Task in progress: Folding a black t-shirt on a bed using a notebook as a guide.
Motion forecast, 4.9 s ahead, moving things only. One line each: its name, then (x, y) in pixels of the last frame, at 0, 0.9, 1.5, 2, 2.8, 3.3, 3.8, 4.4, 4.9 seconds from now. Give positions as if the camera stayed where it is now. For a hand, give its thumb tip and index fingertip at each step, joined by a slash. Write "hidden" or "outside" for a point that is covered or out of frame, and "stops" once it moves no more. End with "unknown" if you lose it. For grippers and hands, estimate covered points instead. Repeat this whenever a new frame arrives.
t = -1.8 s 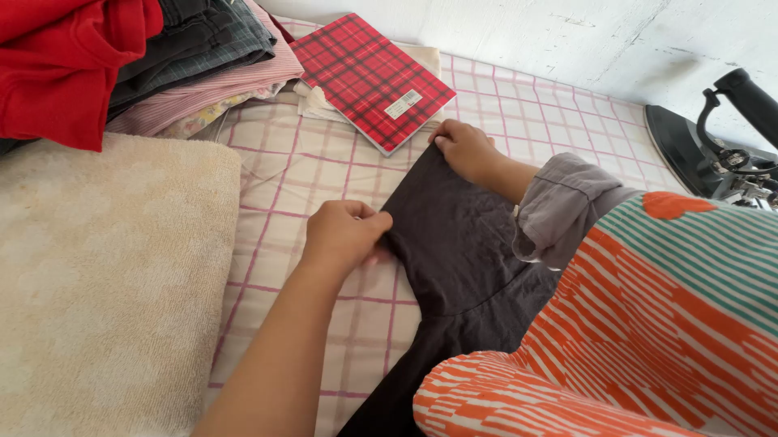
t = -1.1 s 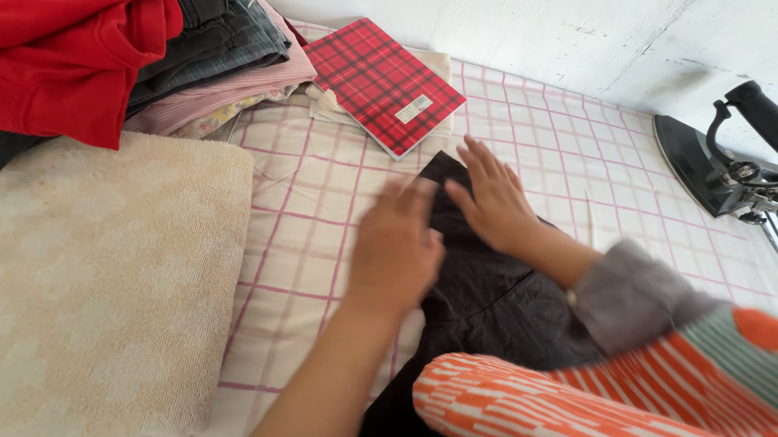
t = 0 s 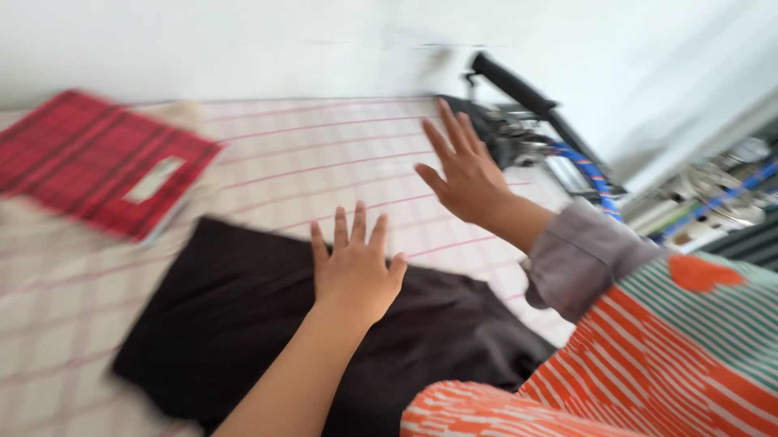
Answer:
black t-shirt: (377, 358) (377, 358) (284, 417) (290, 381) (229, 409) (224, 389) (224, 389) (316, 351) (308, 375)
black steam iron: (511, 121) (483, 160) (331, 304) (325, 293) (267, 290) (286, 240) (319, 226) (419, 121) (419, 121)
left hand: (397, 256)/(373, 212) (220, 292)/(211, 267) (149, 234)/(145, 223) (193, 215)/(184, 206) (99, 354)/(103, 375) (32, 365)/(56, 390) outside/(19, 391) outside (86, 229)/(129, 236)
right hand: (419, 170)/(424, 121) (455, 120)/(478, 125) (256, 331)/(283, 269) (249, 311)/(287, 258) (161, 308)/(213, 262) (183, 218)/(248, 205) (242, 228)/(278, 201) (395, 266)/(411, 241) (528, 155)/(522, 158)

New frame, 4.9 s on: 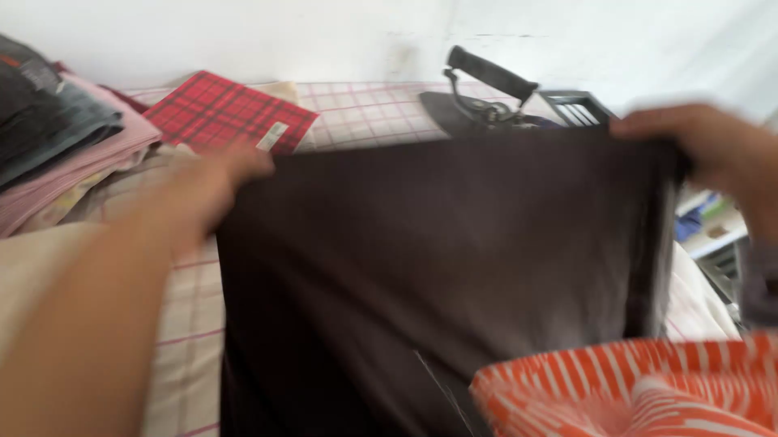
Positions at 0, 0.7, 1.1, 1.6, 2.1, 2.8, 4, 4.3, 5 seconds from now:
black t-shirt: (444, 279) (384, 256) (378, 263) (391, 276) (453, 292) (387, 234) (399, 255) stops
black steam iron: (483, 103) (483, 103) (483, 103) (483, 103) (483, 103) (483, 103) (533, 112) (602, 128) hidden
folded beige towel: (30, 261) (30, 261) (30, 261) (30, 261) (30, 261) (30, 261) (30, 261) (30, 261) outside
left hand: (267, 161)/(286, 173) (347, 329)/(340, 272) (372, 435)/(362, 370) outside/(382, 425) (157, 352)/(182, 344) (156, 337)/(164, 344) (288, 254)/(280, 238) (285, 315)/(279, 279) outside
right hand: (618, 122)/(610, 127) (508, 266)/(526, 256) (600, 200)/(604, 191) (594, 307)/(624, 312) outside (637, 176)/(625, 181) (538, 86)/(531, 58) (603, 102)/(620, 81) (125, 367)/(137, 366)

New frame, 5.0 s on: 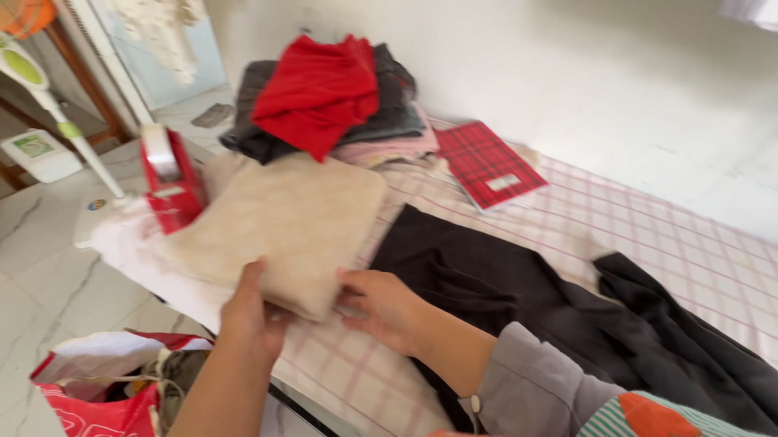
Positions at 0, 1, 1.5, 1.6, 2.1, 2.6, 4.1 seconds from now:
black t-shirt: (547, 310) (547, 310) (547, 310) (547, 310) (547, 310) (523, 364) (574, 289)
folded beige towel: (286, 231) (382, 275) (339, 9) (333, 95) (336, 106) (321, 88) (321, 88)
left hand: (263, 263)/(262, 268) (194, 318)/(245, 296) outside (222, 43)/(266, 68) (302, 36)/outside (459, 241)/(470, 229) (487, 247)/(461, 253)
right hand: (341, 270)/(337, 275) (418, 301)/(397, 308) (382, 71)/(376, 88) (372, 80)/(366, 90) (334, 66)/(339, 25) (655, 344)/(684, 328) (706, 382)/outside

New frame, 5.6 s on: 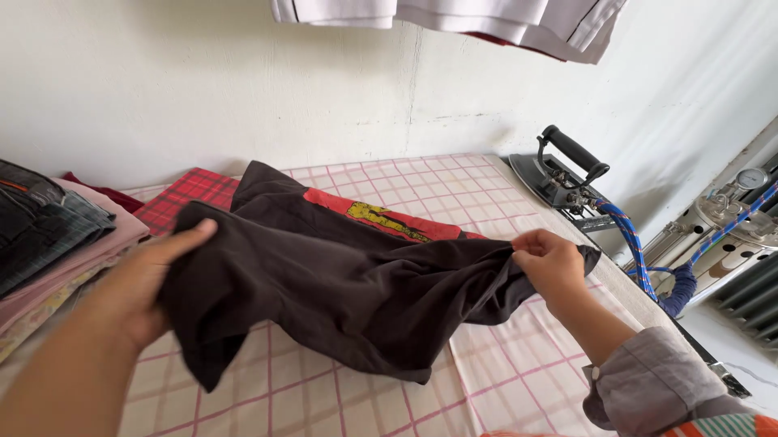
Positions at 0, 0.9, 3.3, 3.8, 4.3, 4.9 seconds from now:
black t-shirt: (365, 279) (335, 283) (394, 316) (394, 293) (397, 296) (388, 287)
left hand: (212, 227)/(229, 240) (136, 246)/(145, 246) unknown
right hand: (519, 256)/(516, 245) (392, 381)/(412, 307) (675, 316)/(665, 315) (690, 339)/(703, 329) (515, 200)/(518, 202) (512, 161)/(507, 157)

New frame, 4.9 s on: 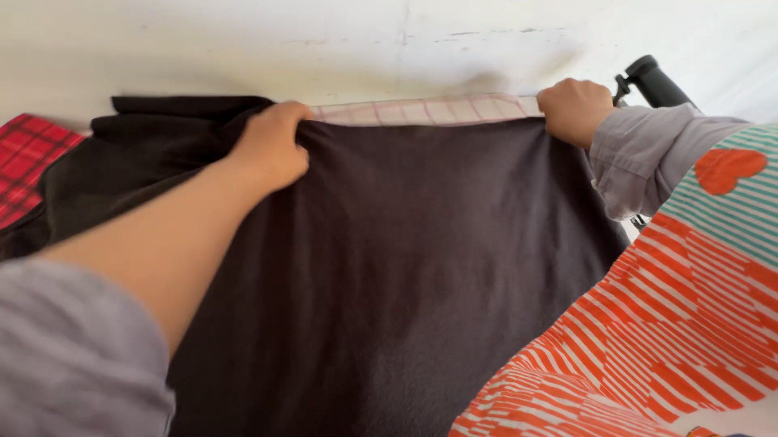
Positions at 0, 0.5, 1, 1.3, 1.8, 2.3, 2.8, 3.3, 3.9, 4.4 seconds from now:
black t-shirt: (371, 273) (267, 310) (267, 310) (267, 310) (267, 310) (337, 352) (305, 356) (310, 356) (317, 366) (344, 373)
red plaid notebook: (30, 160) (30, 160) (33, 162) (130, 235) (286, 352) (197, 279) (76, 221) (80, 364) (102, 360) (138, 341)
left hand: (288, 146)/(299, 121) (99, 173)/(57, 155) (90, 171)/(8, 145) unknown
right hand: (550, 117)/(543, 110) (263, 264)/(221, 217) (187, 270)/(112, 231) (190, 276)/(122, 234) (373, 235)/(340, 232) (301, 274)/(302, 246) (196, 252)/(166, 229) (187, 423)/(151, 397) (186, 424)/(164, 388) outside/(212, 397)

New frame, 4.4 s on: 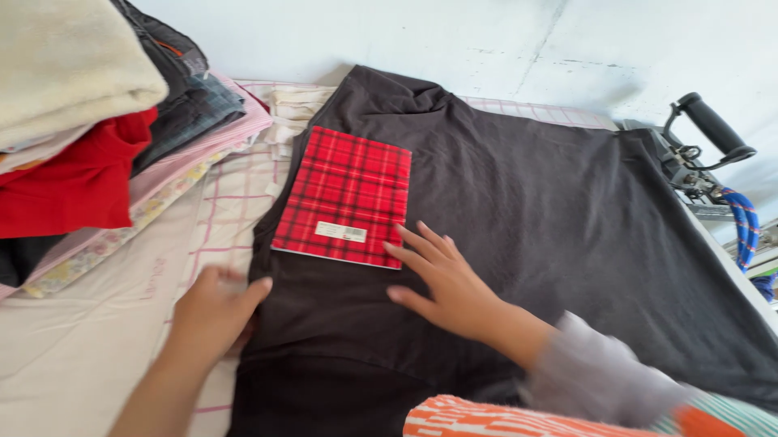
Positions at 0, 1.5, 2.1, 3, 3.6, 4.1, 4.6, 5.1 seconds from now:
black t-shirt: (504, 243) (444, 129) (354, 204) (478, 170) (492, 209) (499, 214) (505, 215) (505, 212)
red plaid notebook: (346, 197) (312, 123) (286, 189) (278, 171) stops
left hand: (267, 289)/(240, 288) (262, 221)/(254, 230) (264, 206)/(264, 227) (290, 225)/(280, 218) (237, 264)/(225, 275) (226, 242)/(210, 243) (230, 249)/(220, 263) (216, 261)/(218, 268)
right hand: (398, 299)/(389, 252) (291, 170)/(282, 173) (283, 168)/(283, 167) (567, 220)/(589, 195) (771, 299)/outside (767, 292)/(773, 313) outside outside

